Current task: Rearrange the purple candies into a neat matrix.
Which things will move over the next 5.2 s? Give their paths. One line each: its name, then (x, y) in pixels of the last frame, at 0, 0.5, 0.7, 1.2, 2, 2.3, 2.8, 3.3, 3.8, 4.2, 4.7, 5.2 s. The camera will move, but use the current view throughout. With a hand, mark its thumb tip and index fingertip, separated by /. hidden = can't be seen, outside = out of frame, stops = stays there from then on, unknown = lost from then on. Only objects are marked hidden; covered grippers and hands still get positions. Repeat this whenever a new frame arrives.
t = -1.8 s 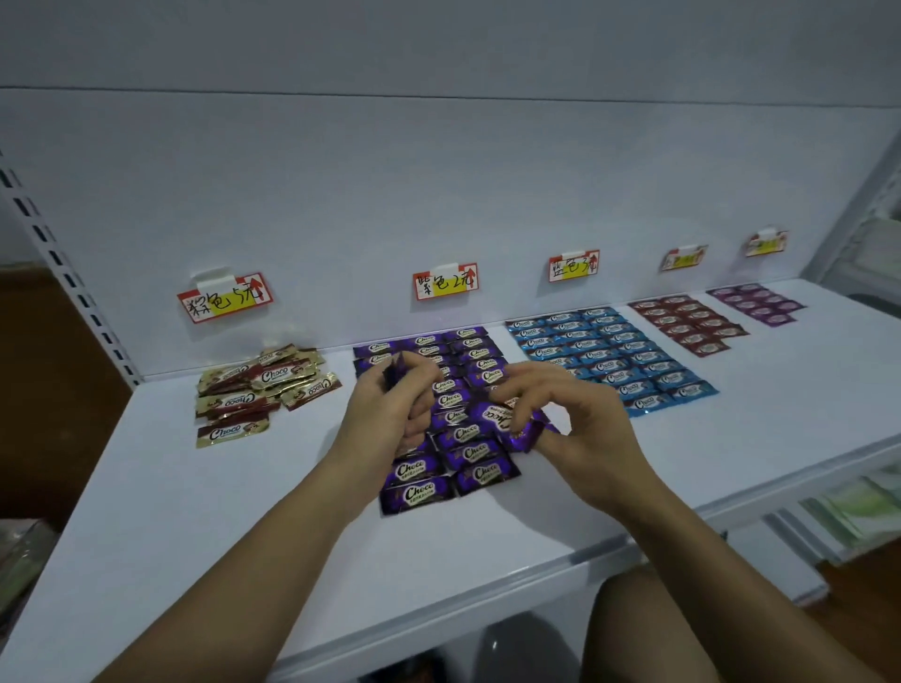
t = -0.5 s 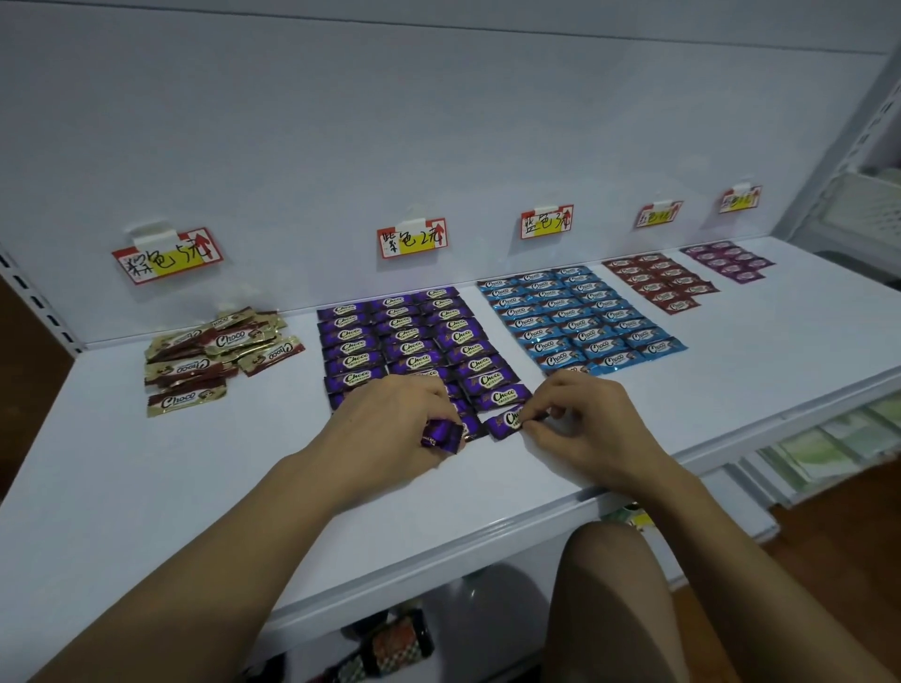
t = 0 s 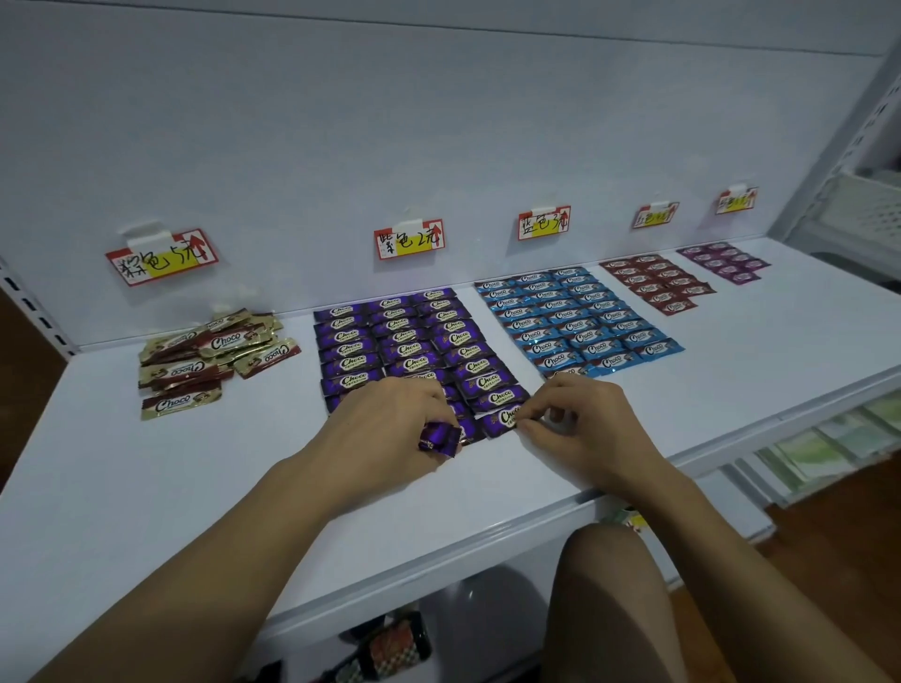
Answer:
purple candy packet: hidden (422, 377) (412, 365) (405, 359) (375, 493) (375, 491) (386, 487) stops
purple candy packet: hidden hidden hidden hidden hidden hidden (364, 355) (399, 382) (486, 423) (444, 477) (450, 468) (448, 463)
bunch of purple candies: (441, 438) (402, 356) (385, 343) (337, 319) (332, 322) (332, 325) (344, 339) (343, 334) (374, 398) (371, 426) stops
left hand: (453, 442)/(454, 434) (430, 366)/(445, 342) (405, 348)/(425, 331) (345, 338)/(364, 327) (339, 331)/(365, 325) (340, 332)/(361, 324) (376, 335)/(381, 342) (378, 332)/(390, 351) (419, 432)/(414, 434) (401, 475)/(406, 462) (391, 486)/(400, 473) (398, 469)/(413, 456)
right hand: (516, 427)/(517, 416) (464, 363)/(462, 338) (420, 351)/(424, 332) (438, 376)/(428, 368) (390, 506)/(387, 498) (400, 491)/(387, 487) (419, 383)/(420, 358) (418, 380)/(418, 362) (509, 396)/(494, 393) (452, 482)/(452, 470) (474, 469)/(468, 452) (472, 466)/(467, 450)

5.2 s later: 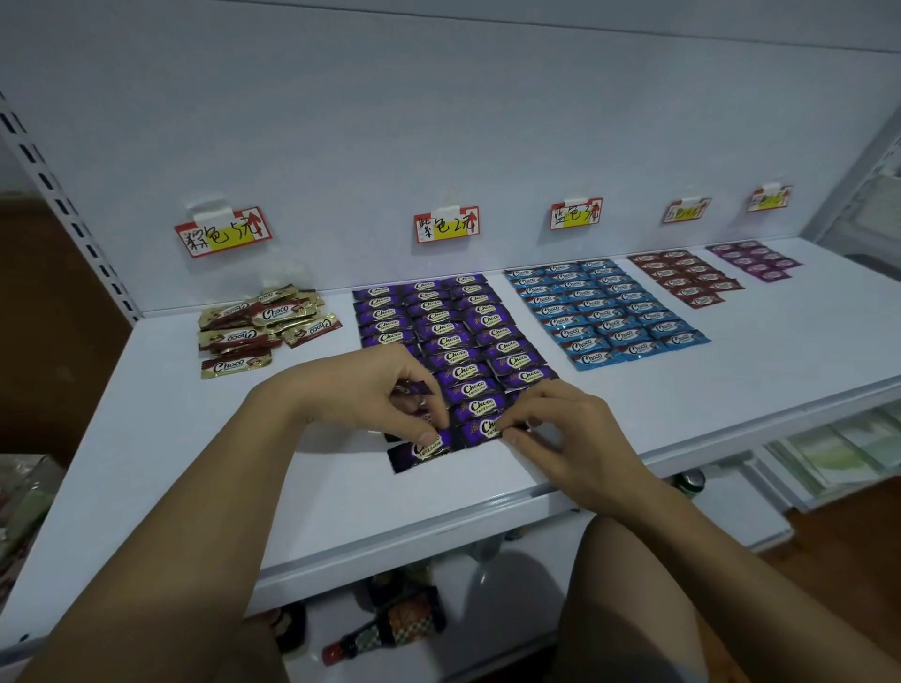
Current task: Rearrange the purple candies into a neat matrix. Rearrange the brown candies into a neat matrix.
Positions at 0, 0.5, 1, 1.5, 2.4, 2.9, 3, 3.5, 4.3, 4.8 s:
purple candy packet: hidden (418, 375) (475, 340) (557, 407) (546, 414) stops
bunch of brown-gold candies: (260, 325) (260, 325) (260, 325) (260, 325) (260, 325) (260, 325) (260, 325) (260, 325) (253, 311) (215, 370)
left hand: (435, 431)/(450, 421) (425, 402)/(460, 371) (453, 346)/(449, 384) (508, 415)/(512, 408) (506, 436)/(510, 431) (508, 426)/(507, 423) (503, 407)/(502, 403) (283, 374)/(270, 291) (225, 357)/(245, 320) (212, 398)/(208, 377)
right hand: (503, 434)/(498, 419) (441, 367)/(441, 371) (465, 349)/(470, 341) (569, 405)/(567, 393) (566, 415)/(558, 405) (582, 382)/(577, 384) (577, 384)/(573, 387) (395, 324)/(381, 295) (286, 335)/(286, 302) (279, 395)/(283, 373)

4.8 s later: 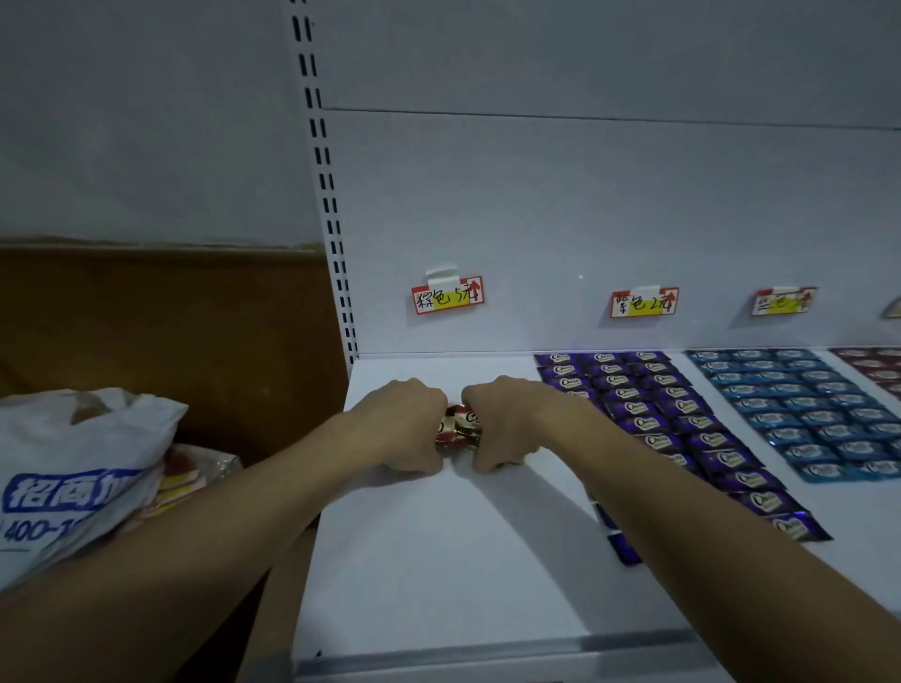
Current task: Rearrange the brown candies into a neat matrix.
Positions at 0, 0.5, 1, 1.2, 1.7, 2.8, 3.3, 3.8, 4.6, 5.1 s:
bunch of brown-gold candies: (458, 428) (399, 385) (446, 356) (438, 353) (426, 363) (450, 365) (423, 366) (360, 354) (343, 346) (350, 345)
brown-gold candy bar: hidden hidden hidden hidden hidden hidden hidden (426, 359) (406, 352) (406, 352)
brown-gold candy bar: hidden hidden hidden hidden hidden (496, 347) (495, 352) (480, 355) (464, 358) (459, 360)
left hand: (430, 448)/(427, 427) (418, 387)/(420, 379) (462, 341)/(479, 351) (467, 368)/(470, 361) (450, 357)/(455, 353) (474, 364)/(477, 360) (449, 367)/(451, 360) (388, 349)/(389, 342) (365, 334)/(366, 330) (373, 336)/(372, 330)
right hand: (492, 457)/(491, 434) (489, 408)/(494, 414) (454, 403)/(475, 379) (441, 397)/(459, 362) (460, 377)/(451, 368) (485, 355)/(479, 386) (504, 345)/(494, 362) (424, 368)/(433, 366) (481, 359)/(472, 350) (475, 349)/(469, 352)

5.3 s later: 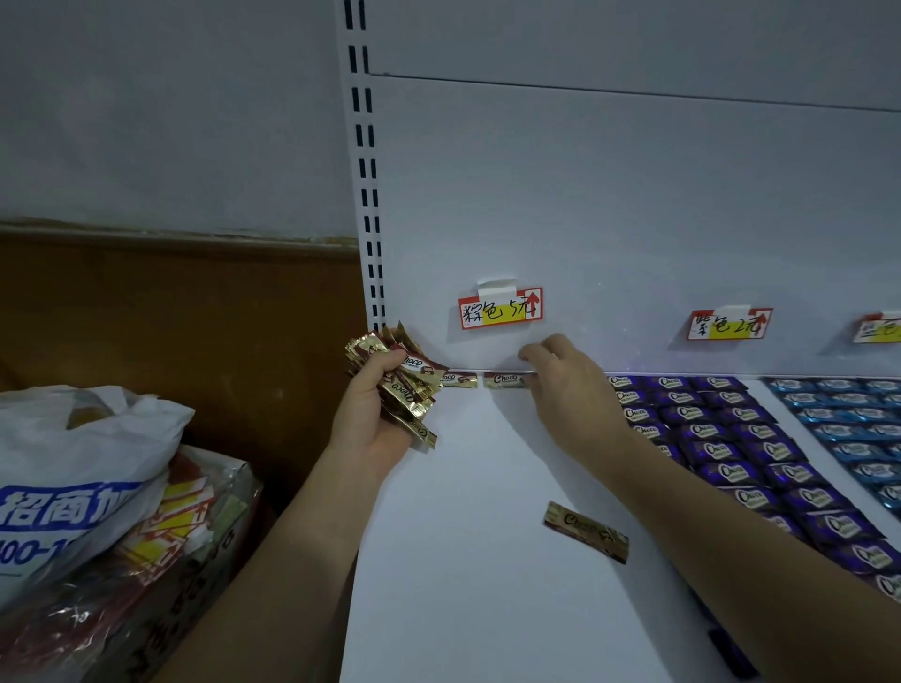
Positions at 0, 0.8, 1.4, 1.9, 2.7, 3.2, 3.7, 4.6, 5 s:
bunch of brown-gold candies: (398, 380) (376, 377) (384, 379) (401, 376) (404, 381) (403, 382) (390, 381) (362, 390) (354, 403)
brown-gold candy bar: (586, 531) (586, 531) (586, 531) (587, 538) (524, 422) (541, 379) stops
brown-gold candy bar: (458, 379) (428, 379) stops
brown-gold candy bar: (508, 379) (515, 380) (479, 380) stops
brown-gold candy bar: hidden hidden hidden hidden hidden hidden hidden (461, 418) (435, 416)
left hand: (413, 354)/(414, 348) (383, 352)/(391, 342) (398, 355)/(400, 349) (418, 357)/(418, 352) (422, 362)/(417, 347) (419, 361)/(420, 353) (403, 357)/(409, 355) (374, 368)/(379, 359) (371, 393)/(368, 380)
right hand: (540, 379)/(528, 361) (436, 410)/(427, 386) (494, 412)/(479, 378) (566, 562)/(553, 503) (556, 455)/(519, 420) (533, 416)/(530, 381) (459, 411)/(456, 384) (469, 402)/(441, 366) (449, 426)/(442, 433)

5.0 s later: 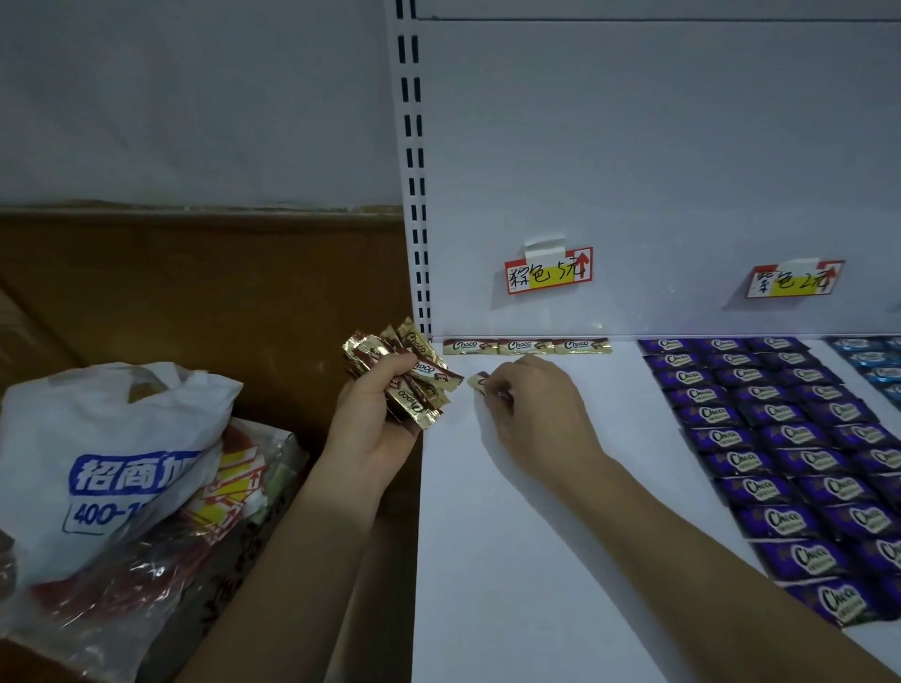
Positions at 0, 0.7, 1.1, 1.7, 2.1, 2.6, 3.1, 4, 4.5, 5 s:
bunch of brown-gold candies: (403, 370) (404, 377) (408, 380) (444, 371) (447, 366) (452, 367) (455, 369) (466, 360) (465, 358) (456, 357)
brown-gold candy bar: (481, 382) (458, 368) (461, 362) (478, 362) stops
brown-gold candy bar: hidden hidden hidden (522, 342) (534, 368) (525, 367) stops
brown-gold candy bar: hidden hidden hidden hidden hidden hidden (489, 371) (587, 356) (577, 361) (578, 360)
left hand: (420, 360)/(414, 348) (420, 366)/(413, 351) (425, 370)/(416, 354) (467, 363)/(455, 337) (468, 354)/(452, 331) (474, 357)/(463, 334) (482, 359)/(473, 340) (497, 356)/(494, 348) (494, 356)/(498, 351) (483, 344)/(483, 329)
right hand: (496, 392)/(490, 399) (489, 397)/(466, 376) (498, 400)/(473, 374) (516, 340)/(516, 334) (567, 386)/(541, 376) (555, 387)/(530, 374) (533, 360)/(524, 341) (617, 351)/(608, 342) (606, 380)/(591, 366) (578, 363)/(570, 346)

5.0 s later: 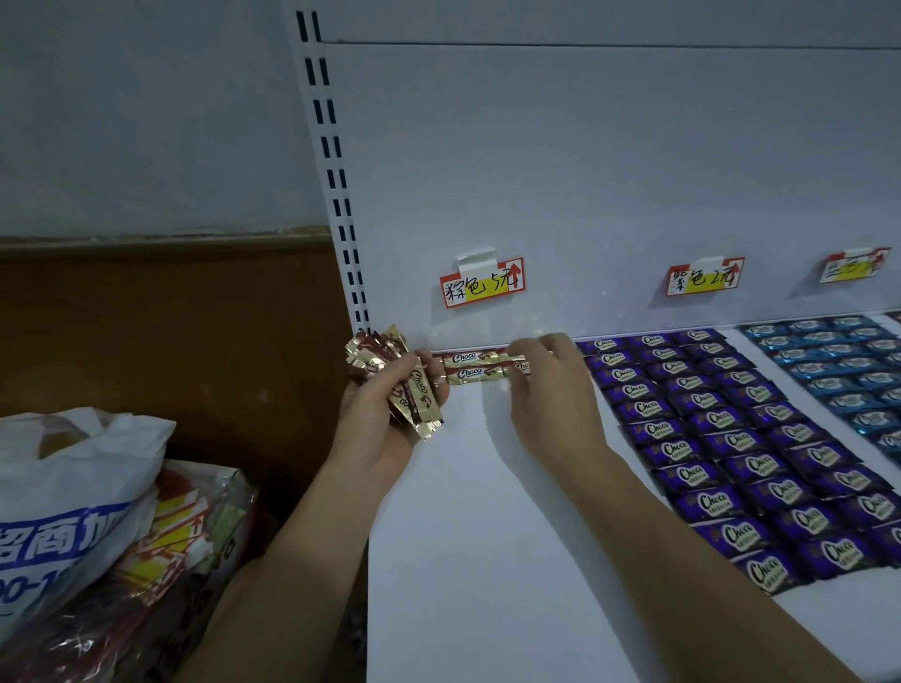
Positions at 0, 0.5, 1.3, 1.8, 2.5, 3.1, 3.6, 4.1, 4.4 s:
bunch of brown-gold candies: (397, 376) (375, 379) (328, 402) (343, 407) (384, 403) (373, 397) (383, 420) (406, 392) (430, 380)
brown-gold candy bar: hidden (453, 357) (402, 402) (414, 401) (414, 401) (414, 401) (414, 401) hidden hidden
brown-gold candy bar: hidden hidden hidden hidden (447, 389) (472, 397) (462, 392) hidden hidden
brown-gold candy bar: hidden hidden hidden hidden hidden hidden hidden (453, 385) (487, 369)
left hand: (424, 360)/(423, 345) (396, 356)/(394, 346) (360, 381)/(364, 373) (379, 384)/(382, 372) (421, 397)/(413, 379) (408, 379)/(401, 374) (422, 408)/(431, 412) (441, 379)/(444, 372) (475, 369)/(475, 366)
right hand: (520, 370)/(511, 354) (468, 375)/(464, 369) (437, 428)/(417, 417) (431, 391)/(412, 380) (458, 380)/(442, 379) (499, 409)/(480, 408) (499, 421)/(470, 405) (466, 381)/(464, 378) (491, 375)/(489, 361)

